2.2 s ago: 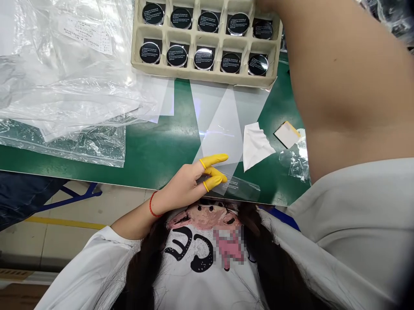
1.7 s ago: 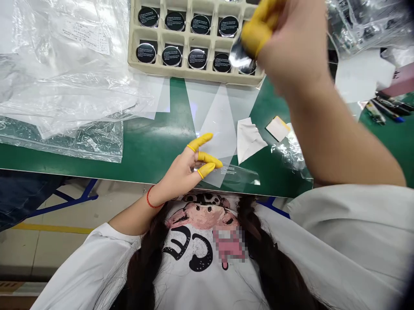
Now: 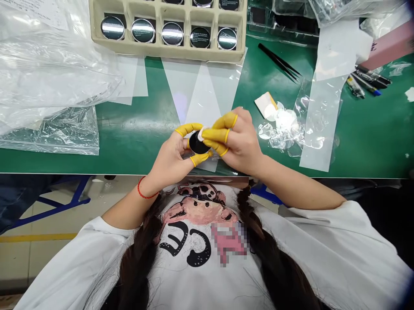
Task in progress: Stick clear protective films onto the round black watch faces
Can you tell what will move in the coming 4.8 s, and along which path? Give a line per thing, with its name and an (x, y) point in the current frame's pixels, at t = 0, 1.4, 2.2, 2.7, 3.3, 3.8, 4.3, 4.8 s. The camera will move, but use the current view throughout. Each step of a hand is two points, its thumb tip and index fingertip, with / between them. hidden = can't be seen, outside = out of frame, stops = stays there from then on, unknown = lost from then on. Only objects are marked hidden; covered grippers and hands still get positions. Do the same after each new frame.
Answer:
white wiping cloth: (202, 134) (220, 117) stops
white and yellow scraper card: (266, 105) (266, 105) (266, 105) (266, 105) (267, 103) (281, 83) (274, 101) (270, 103)
right hand: (202, 142)/(196, 141) (227, 132)/(233, 136) (205, 138)/(209, 137) (205, 136)/(208, 136) (263, 115)/(278, 97) (273, 97)/(274, 83) (267, 111)/(279, 83) (241, 108)/(237, 105)

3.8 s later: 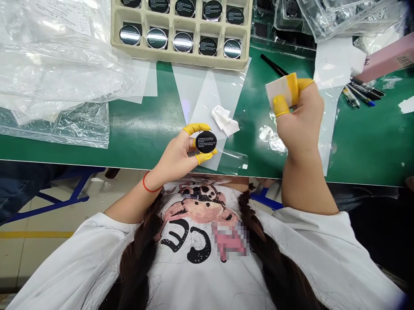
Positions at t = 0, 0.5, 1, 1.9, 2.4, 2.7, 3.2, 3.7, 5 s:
round black watch face: (206, 142) (207, 143) (206, 142) outside outside stops
round black watch face: hidden hidden hidden outside outside outside (200, 119) (223, 132) (203, 140)
white and yellow scraper card: (281, 90) (274, 107) (271, 110) (264, 114) stops
left hand: (215, 155)/(208, 130) (216, 155)/(209, 133) (215, 156)/(208, 131) (196, 138)/(194, 119) (196, 143)/(200, 146) (191, 133)/(197, 122) (201, 131)/(197, 119) (220, 148)/(211, 125) (214, 154)/(203, 130)
right hand: (274, 103)/(274, 91) (267, 117)/(280, 91) (244, 111)/(240, 109) outside outside outside (206, 118)/(196, 115) (222, 133)/(219, 124) (222, 119)/(220, 114)

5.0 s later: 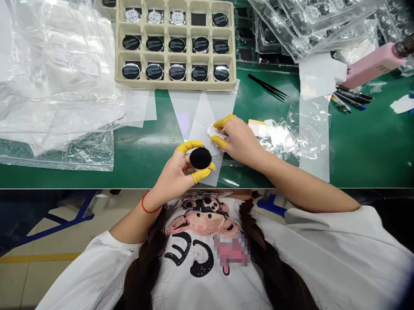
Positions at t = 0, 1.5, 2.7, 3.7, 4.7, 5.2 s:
round black watch face: (201, 158) (189, 158) (203, 154) stops
white wiping cloth: (215, 133) (208, 127) stops
white and yellow scraper card: (257, 127) (257, 127) (257, 127) (257, 127) (258, 126) (242, 133)
left hand: (212, 170)/(200, 148) (202, 171)/(190, 147) (215, 169)/(204, 143) (214, 169)/(204, 143) (211, 167)/(204, 144) (210, 168)/(204, 145)
right hand: (217, 135)/(216, 130) (218, 134)/(215, 135) (203, 146)/(210, 151) (204, 146)/(210, 151) (261, 133)/(259, 123) (244, 137)/(242, 132)

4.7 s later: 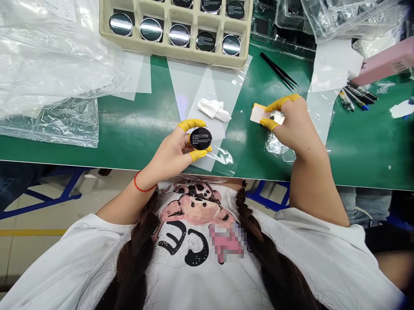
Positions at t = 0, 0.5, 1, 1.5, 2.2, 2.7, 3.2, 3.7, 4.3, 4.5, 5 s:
round black watch face: (201, 139) (201, 138) (200, 139) (200, 138) hidden hidden outside stops
round black watch face: outside outside outside outside outside (180, 18) (176, 115) (200, 142) (226, 130) (226, 130) (221, 129)
white and yellow scraper card: (261, 114) (246, 116) (210, 121) (265, 108) stops
left hand: (208, 152)/(202, 127) (207, 153)/(203, 128) (207, 154)/(203, 127) (210, 152)/(201, 126) (193, 143)/(191, 117) (194, 147)/(200, 130) (169, 124)/(187, 119) (214, 156)/(200, 112) (213, 148)/(206, 133) (210, 149)/(203, 136) (207, 153)/(204, 144)
right hand: (262, 123)/(262, 111) (248, 121)/(246, 116) (211, 128)/(213, 128) (263, 109)/(268, 99) unknown

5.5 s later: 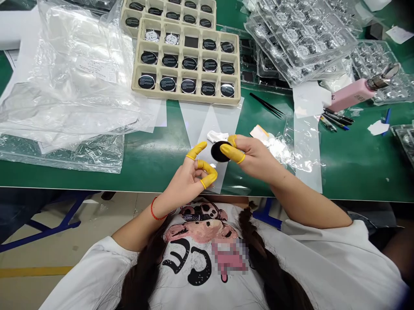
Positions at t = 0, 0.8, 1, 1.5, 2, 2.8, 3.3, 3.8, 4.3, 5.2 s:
round black watch face: (221, 152) (191, 158) (191, 158) (192, 162) (190, 165) (199, 156) (200, 155) (203, 154) (198, 151) (204, 153)
white wiping cloth: (217, 137) (218, 141) (208, 160) (199, 159) (205, 153) (216, 145) (201, 144) (197, 152) (203, 164) (206, 159)
left hand: (217, 176)/(206, 146) (212, 170)/(203, 151) (211, 171)/(203, 151) (215, 174)/(207, 153) (215, 174)/(206, 152) (212, 168)/(197, 150) (213, 167)/(196, 149) (212, 168)/(199, 150) (212, 170)/(195, 149) (214, 166)/(197, 149)
right hand: (216, 148)/(234, 161) (218, 140)/(220, 143) (210, 157)/(210, 157) (206, 159)/(202, 157) (207, 156)/(204, 155) (214, 143)/(216, 145) (202, 141)/(202, 146) (202, 155)/(199, 154) (207, 166)/(204, 166) (211, 161)/(208, 162)

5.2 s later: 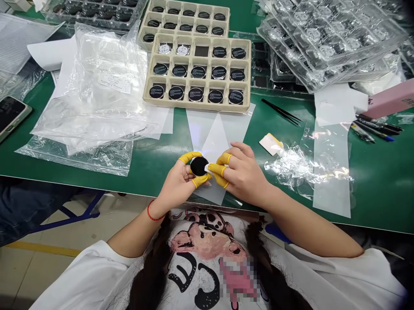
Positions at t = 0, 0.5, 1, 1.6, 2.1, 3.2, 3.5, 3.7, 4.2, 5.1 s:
round black watch face: (199, 165) (185, 172) (131, 162) (179, 171) (183, 156) (206, 171) (207, 172) (206, 172) (206, 172) (201, 181)
white wiping cloth: (208, 169) (228, 140) stops
clear film backing strip: (227, 201) (227, 201) (220, 191) (211, 179) (212, 166) (227, 194) stops
left hand: (214, 177)/(200, 157) (203, 182)/(183, 158) (156, 163)/(133, 150) (194, 179)/(176, 159) (196, 163)/(183, 148) (215, 183)/(209, 160) (215, 183)/(210, 161) (216, 183)/(210, 161) (216, 184)/(209, 161) (211, 199)/(206, 169)
right hand: (213, 171)/(209, 171) (223, 163)/(218, 149) unknown

